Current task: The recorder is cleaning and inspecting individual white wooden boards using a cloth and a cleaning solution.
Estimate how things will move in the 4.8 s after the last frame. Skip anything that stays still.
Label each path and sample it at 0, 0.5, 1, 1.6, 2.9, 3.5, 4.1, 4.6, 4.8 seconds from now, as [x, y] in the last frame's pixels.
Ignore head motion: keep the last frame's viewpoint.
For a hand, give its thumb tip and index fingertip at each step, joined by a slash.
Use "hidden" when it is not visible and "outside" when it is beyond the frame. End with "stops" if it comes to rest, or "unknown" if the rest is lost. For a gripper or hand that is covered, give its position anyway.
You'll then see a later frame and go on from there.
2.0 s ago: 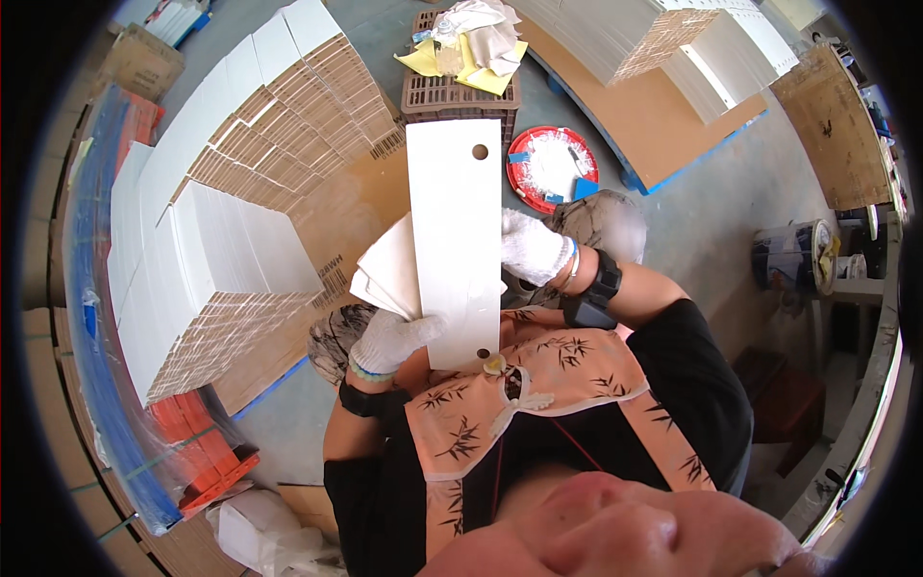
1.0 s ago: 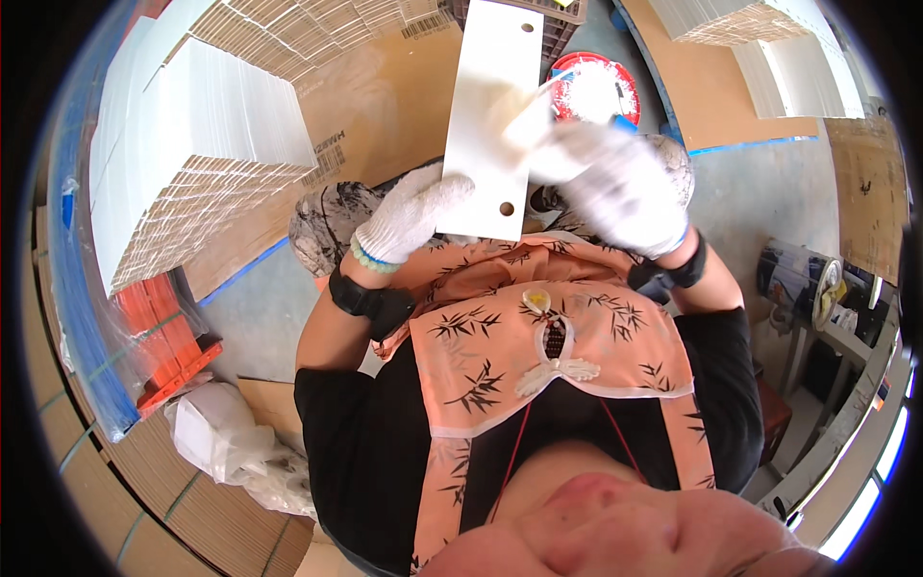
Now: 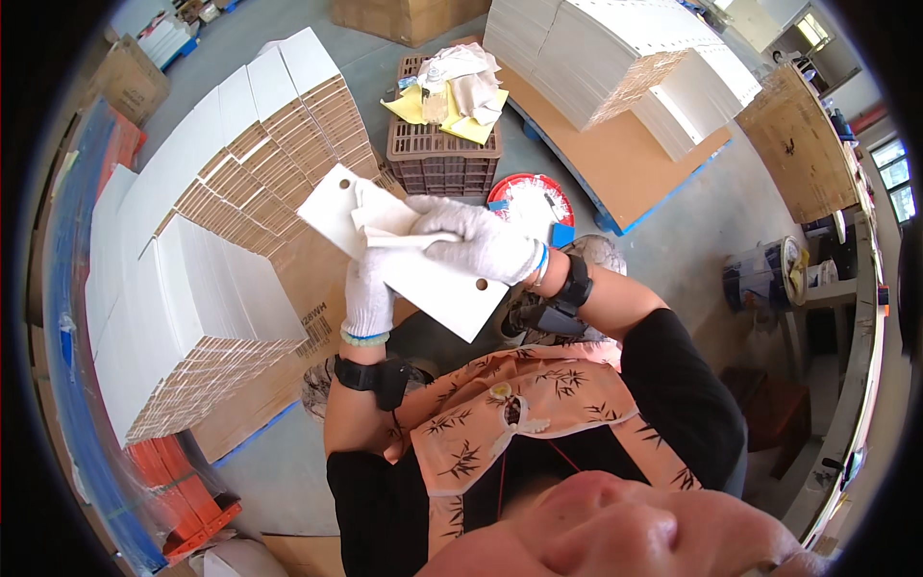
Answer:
white wooden board with two holes: [404, 254] [348, 225] [344, 237] [345, 237] [300, 263] [369, 287] [356, 273] [290, 271] [292, 273]
folded off-white cloth: [392, 222] [366, 226] [353, 213] [354, 215] [335, 269] [320, 233] [318, 229] [423, 305] [431, 270]
left hand: [370, 240]/[396, 239] [328, 225]/[351, 214] [321, 227]/[343, 215] [320, 234]/[339, 218] [292, 270]/[312, 255] [344, 270]/[368, 269] [338, 269]/[358, 263] [260, 282]/[271, 257] [255, 283]/[266, 258]
right hand: [430, 250]/[418, 238] [387, 256]/[369, 235] [377, 242]/[369, 222] [369, 261]/[352, 243] [369, 294]/[345, 284] [355, 251]/[335, 244] [345, 238]/[328, 229] [436, 289]/[433, 287] [442, 251]/[436, 248]

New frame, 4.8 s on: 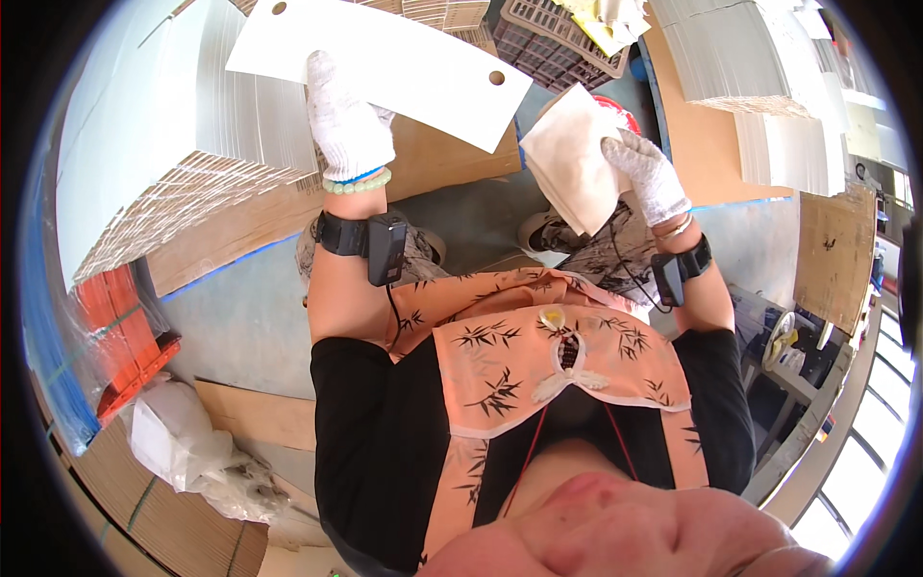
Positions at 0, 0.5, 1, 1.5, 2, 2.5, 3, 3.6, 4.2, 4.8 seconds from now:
white wooden board with two holes: [382, 69] [408, 67] [512, 122] [498, 121] [504, 95] [394, 58] [472, 62] [544, 138] [551, 92] [598, 57]
folded off-white cloth: [574, 156] [485, 75] outside outside outside [574, 168] [519, 168] [625, 160] [628, 41] [670, 68]
left hand: [315, 63]/[341, 36] [359, 56]/[401, 42] [498, 115]/[518, 127] [487, 104]/[506, 110] [510, 119]/[525, 113] [361, 70]/[395, 53] [358, 102]/[420, 120] [374, 67]/[465, 117] [517, 129]/[527, 124] [546, 147]/[561, 126]
right hand: [607, 145]/[592, 135] [551, 141]/[529, 99] outside [544, 91]/[516, 50] [585, 38]/[574, 12] [573, 125]/[556, 120] [567, 121]/[542, 109] [627, 109]/[606, 104] [608, 123]/[597, 81] [674, 39]/[653, 29]

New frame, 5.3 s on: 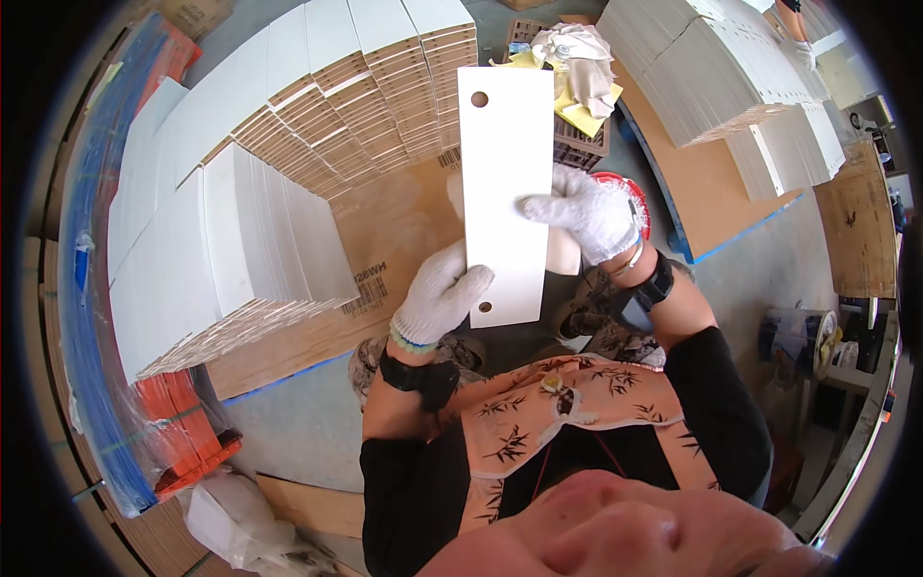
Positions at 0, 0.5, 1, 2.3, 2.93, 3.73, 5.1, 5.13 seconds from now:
white wooden board with two holes: [505, 195] [407, 248] [372, 260] [409, 213] [441, 170] [506, 205] [473, 159] [468, 161]
folded off-white cloth: [560, 242] [471, 213] [532, 300] [492, 228] [499, 211] stops
blue scraper blade: hidden hidden hidden hidden [610, 206] [618, 230] [573, 180] [570, 182]
left hand: [484, 267]/[497, 243] [378, 245]/[423, 208] [304, 260]/[338, 192] [349, 194]/[374, 152] [398, 140]/[426, 133] [473, 163]/[507, 154] [462, 151]/[476, 129] [458, 150]/[471, 129]
right hand: [529, 200]/[506, 178] [438, 294]/[437, 245] [515, 301]/[516, 298] [505, 198]/[505, 195] [663, 183]/[664, 185] [627, 225]/[629, 220] [573, 183]/[588, 169] [570, 184]/[584, 170]

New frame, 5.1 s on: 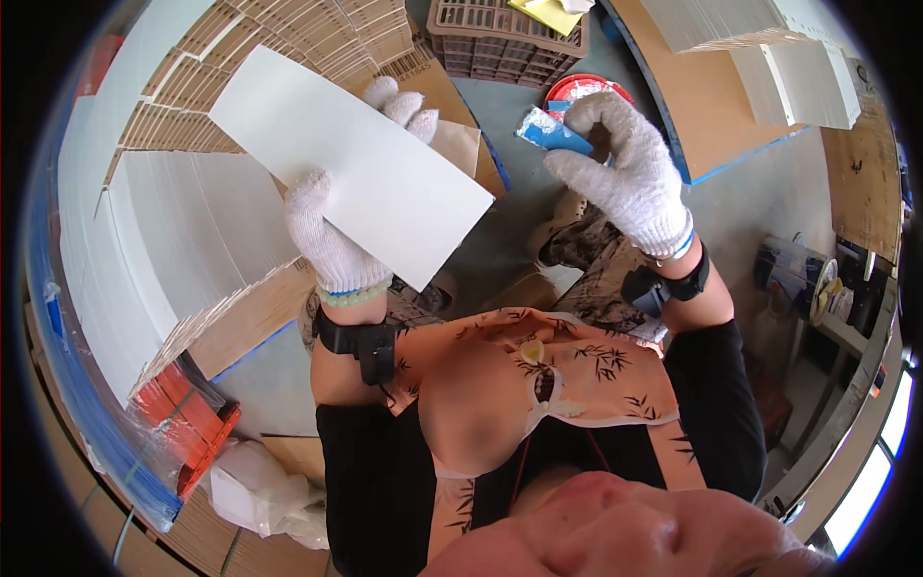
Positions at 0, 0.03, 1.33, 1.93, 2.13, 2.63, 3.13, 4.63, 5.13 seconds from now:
white wooden board with two holes: [353, 162] [347, 166] [304, 213] [306, 215] [310, 212] [312, 217] [317, 217] [320, 218] [303, 218]
blue scraper blade: [552, 134] [547, 137] [493, 179] [495, 180] [496, 176] [499, 172] [500, 166] [492, 167] [493, 154]
left hand: [316, 173]/[361, 86] [309, 172]/[353, 87] [300, 225]/[312, 139] [290, 226]/[313, 141] [297, 217]/[315, 139] [288, 230]/[311, 144] [283, 229]/[317, 146] [295, 221]/[317, 145] [292, 223]/[308, 147]
right hand: [554, 162]/[581, 135] [547, 163]/[574, 136] [487, 212]/[462, 170] [490, 208]/[463, 171] [488, 206]/[465, 166] [485, 208]/[465, 163] [491, 197]/[473, 145] [478, 196]/[461, 157] [486, 178]/[470, 138]

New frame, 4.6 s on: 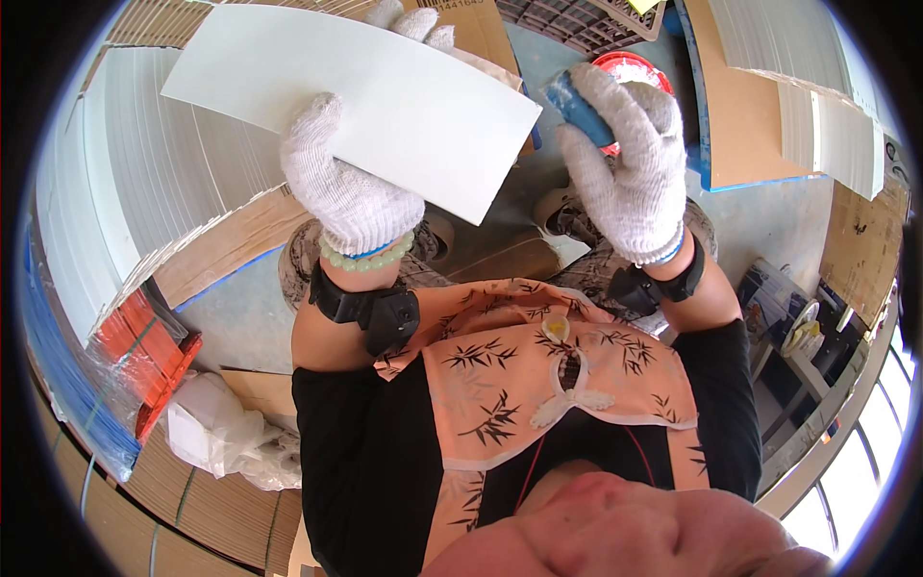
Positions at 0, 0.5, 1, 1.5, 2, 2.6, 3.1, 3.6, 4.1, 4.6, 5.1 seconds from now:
white wooden board with two holes: [358, 101] [332, 97] [324, 77] [186, 149] [446, 55] [561, 93] [646, 142] [633, 117] [621, 108] [624, 108] [613, 121]
blue scraper blade: [575, 107] [579, 94] [568, 73] [589, 107] [715, 26] [764, 94] [811, 19] [785, 26] hidden hidden hidden
left hand: [328, 88]/[375, 9] [321, 92]/[362, 7] [326, 90]/outside [263, 236]/[316, 6] [522, 247]/[575, 67] [589, 266]/[623, 125] [628, 239]/[653, 168] [615, 234]/[659, 155] [604, 225]/[651, 153] [612, 210]/[636, 138] [586, 194]/[618, 147]
right hand: [572, 133]/[580, 78] [582, 116]/[586, 62] [566, 100]/[572, 49] [579, 132]/[601, 61] [700, 62]/[729, 8] [757, 164]/[758, 50] unknown

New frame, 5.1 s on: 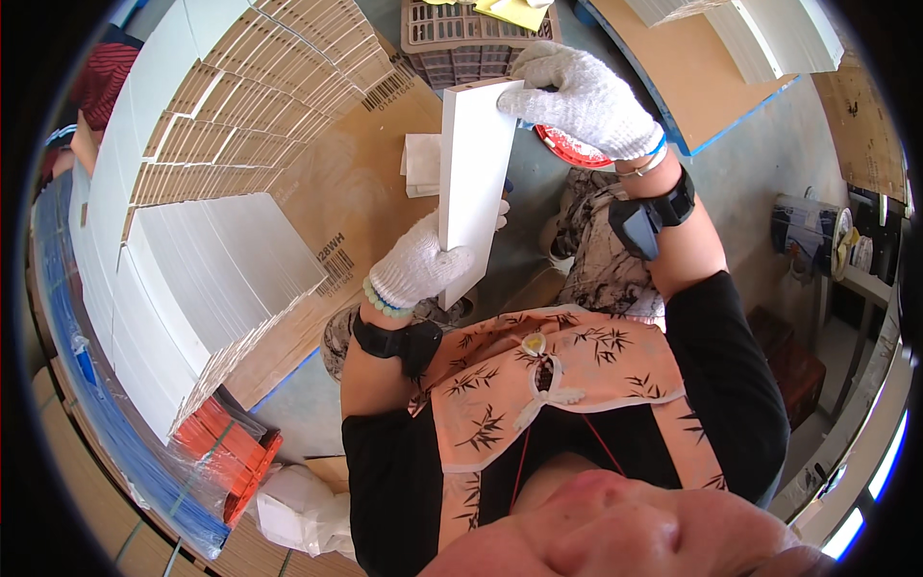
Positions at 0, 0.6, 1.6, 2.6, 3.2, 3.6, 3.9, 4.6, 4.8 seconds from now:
white wooden board with two holes: [476, 185] [477, 187] [482, 187] [458, 189] [459, 190] [460, 190] [458, 190] [436, 187] [406, 201]
blue scraper blade: hidden [546, 92] [545, 97] hidden hidden hidden hidden [539, 117] [571, 78]
left hand: [473, 248]/[493, 199] [486, 253]/[494, 201] [491, 258]/[495, 208] [468, 249]/[489, 200] [467, 249]/[487, 202] [469, 248]/[490, 206] [468, 243]/[489, 208] [439, 226]/[473, 178] [396, 217]/[442, 165]
right hand: [500, 110]/[522, 95] [502, 112]/[518, 92] [504, 116]/[521, 100] [474, 186]/[510, 164] [476, 189]/[507, 167] [476, 190]/[507, 169] [473, 197]/[505, 167] [542, 138]/[517, 131] [579, 92]/[557, 72]

